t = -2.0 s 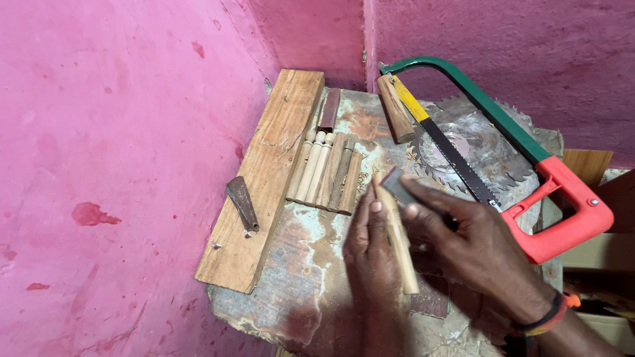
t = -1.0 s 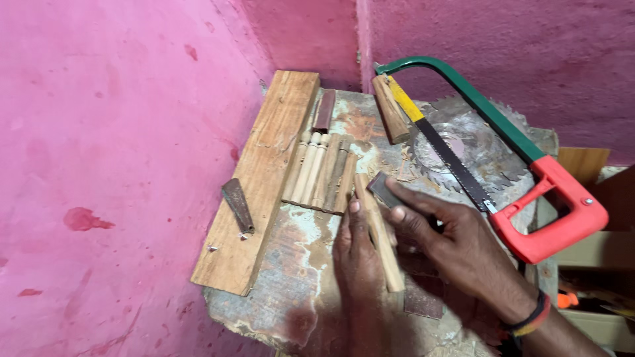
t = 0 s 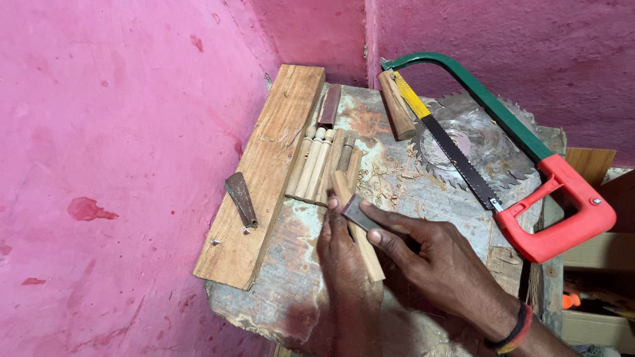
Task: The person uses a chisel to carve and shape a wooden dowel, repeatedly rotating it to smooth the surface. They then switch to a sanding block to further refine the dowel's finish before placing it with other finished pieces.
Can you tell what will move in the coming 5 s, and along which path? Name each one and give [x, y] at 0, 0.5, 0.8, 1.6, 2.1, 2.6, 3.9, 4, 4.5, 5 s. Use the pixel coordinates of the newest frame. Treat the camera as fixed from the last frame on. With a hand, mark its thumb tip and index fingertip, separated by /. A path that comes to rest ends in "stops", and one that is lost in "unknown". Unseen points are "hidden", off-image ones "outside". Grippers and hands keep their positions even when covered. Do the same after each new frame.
light wooden dowel: [358, 228] [381, 229] [368, 228] [401, 238] [384, 237] [366, 230] [388, 238] [386, 238] [420, 250] [381, 235]
chisel with sandpaper over its blade: [363, 216] [383, 201] [372, 205] [398, 175] [380, 191] [370, 204] [388, 195] [386, 195] [412, 169] [380, 203]
left hand: [326, 200]/[353, 192] [355, 203]/[375, 197] [342, 206]/[351, 189] [378, 201]/[383, 181] [357, 204]/[370, 187] [342, 203]/[347, 186] [364, 207]/[371, 192] [362, 209]/[366, 193] [380, 210]/[381, 189] [356, 204]/[360, 185]
right hand: [373, 238]/[370, 214] [391, 219]/[383, 188] [380, 226]/[376, 197] [403, 193]/[396, 168] [389, 210]/[382, 182] [379, 221]/[374, 195] [388, 209]/[391, 185] [389, 209]/[387, 187] [415, 183]/[409, 159] [384, 219]/[382, 193]

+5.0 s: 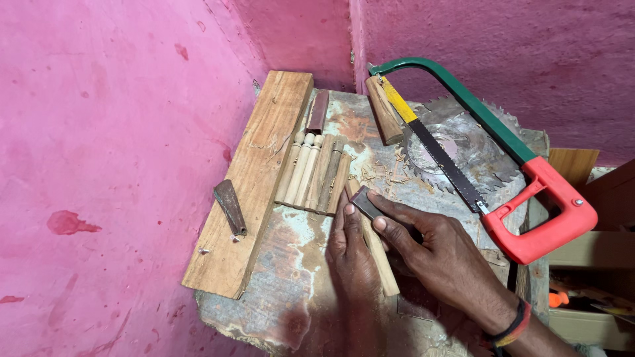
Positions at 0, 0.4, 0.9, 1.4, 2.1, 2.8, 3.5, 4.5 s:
light wooden dowel: [373, 239] [381, 241] [375, 245] [388, 249] [359, 238] [344, 230] [379, 239] [373, 239]
chisel with sandpaper over its blade: [370, 207] [380, 199] [366, 210] [381, 192] [359, 218] [355, 226] [378, 201] [371, 205]
left hand: [347, 209]/[351, 190] [357, 209]/[361, 190] [350, 210]/[350, 192] [368, 222]/[368, 201] [329, 206]/[339, 191] [317, 202]/[322, 180] [352, 207]/[352, 187] [348, 212]/[348, 188]
right hand: [374, 224]/[372, 197] [384, 213]/[382, 187] [372, 226]/[368, 197] [388, 205]/[383, 186] [374, 237]/[371, 216] [370, 244]/[365, 222] [382, 217]/[383, 192] [381, 221]/[373, 195]

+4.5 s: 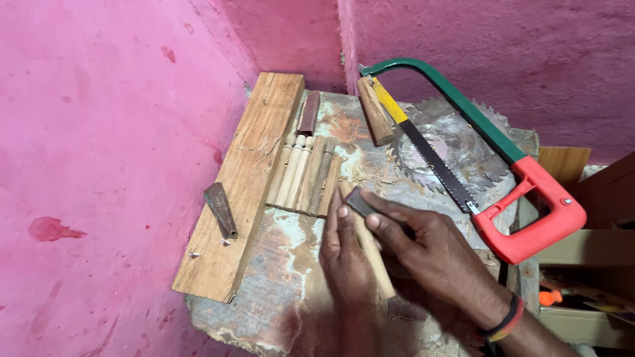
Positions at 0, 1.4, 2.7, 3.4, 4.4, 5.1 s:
light wooden dowel: [366, 240] [361, 240] [380, 255] [367, 247] stops
left hand: [340, 213]/[341, 189] [332, 208]/[340, 189] [345, 218]/[365, 208] [333, 208]/[345, 191] stops
right hand: [373, 223]/[366, 196] [366, 229]/[360, 199] [362, 214]/[355, 188] [363, 223]/[362, 198] [369, 226]/[364, 199] [367, 221]/[366, 198]

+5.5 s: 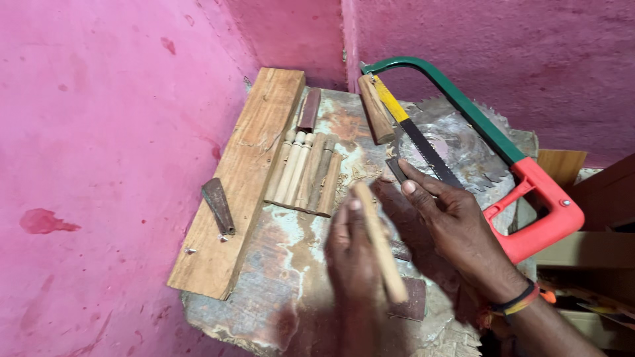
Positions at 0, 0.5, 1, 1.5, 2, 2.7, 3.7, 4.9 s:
light wooden dowel: [380, 242] [348, 237] [364, 212] [399, 233] [332, 201] [304, 190] [312, 196] [310, 196]
chisel with sandpaper over its blade: [400, 174] [408, 228] [412, 218] [445, 205] [406, 219] [339, 241] [346, 236] [341, 233]
left hand: [352, 205]/[366, 193] [309, 206]/[326, 187] [314, 201]/[314, 191] [388, 248]/[399, 228] [316, 201]/[344, 182] [293, 209]/[310, 202] [304, 221]/[318, 217] [298, 216]/[295, 179]
right hand: [408, 188]/[402, 165] [404, 194]/[377, 214] [406, 203]/[375, 204] [445, 164]/[410, 176] [413, 194]/[376, 177] [351, 262]/[340, 233] [356, 254]/[339, 227] [350, 250]/[338, 226]

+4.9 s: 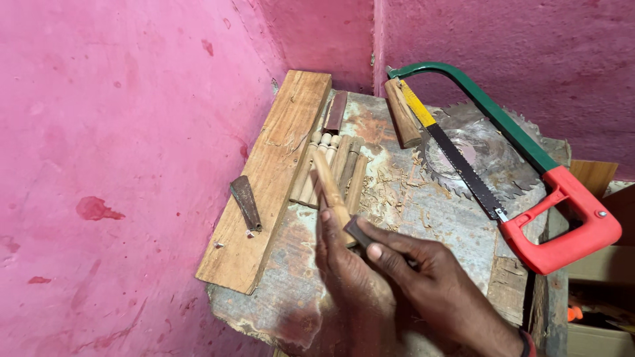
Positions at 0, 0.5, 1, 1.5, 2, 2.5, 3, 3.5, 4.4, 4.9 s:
light wooden dowel: [333, 196] [359, 199] [358, 200] [380, 201] [348, 195] [342, 196] [353, 201] [337, 197] [351, 199] [390, 209]
chisel with sandpaper over its blade: [362, 235] [381, 214] [378, 215] [390, 200] [372, 223] [366, 227] [375, 219] [363, 232] [373, 220] [393, 199]
left hand: [321, 215]/[319, 180] [347, 213]/[341, 179] [347, 215]/[341, 180] [368, 214]/[365, 184] [339, 213]/[334, 180] [330, 209]/[342, 195] [338, 219]/[336, 189] [326, 212]/[336, 195] [341, 211]/[335, 181] [379, 214]/[393, 198]
right hand: [372, 252]/[359, 228] [391, 229]/[378, 206] [386, 227]/[376, 207] [396, 215]/[385, 194] [381, 239]/[373, 216] [376, 244]/[365, 222] [380, 232]/[370, 216] [374, 249]/[363, 227] [380, 231]/[373, 209] [398, 211]/[385, 192]

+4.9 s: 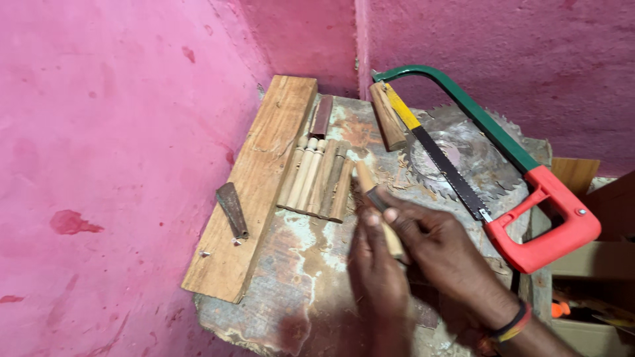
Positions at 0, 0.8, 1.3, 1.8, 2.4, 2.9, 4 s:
light wooden dowel: [379, 212] [334, 203] [360, 207] [361, 206] [341, 203] [414, 217] [309, 244]
chisel with sandpaper over its blade: [381, 202] [358, 228] [373, 214] [374, 213] [359, 223] [417, 177] [399, 277]
left hand: [368, 218]/[382, 201] [320, 222]/[336, 206] [353, 220]/[357, 203] [352, 224]/[355, 198] [331, 223]/[328, 194] [404, 225]/[417, 218] [296, 250]/[324, 228]
right hand: [386, 214]/[374, 195] [371, 245]/[359, 221] [382, 226]/[372, 213] [386, 226]/[372, 212] [368, 238]/[362, 218] [422, 192]/[416, 175] [407, 247]/[367, 256]

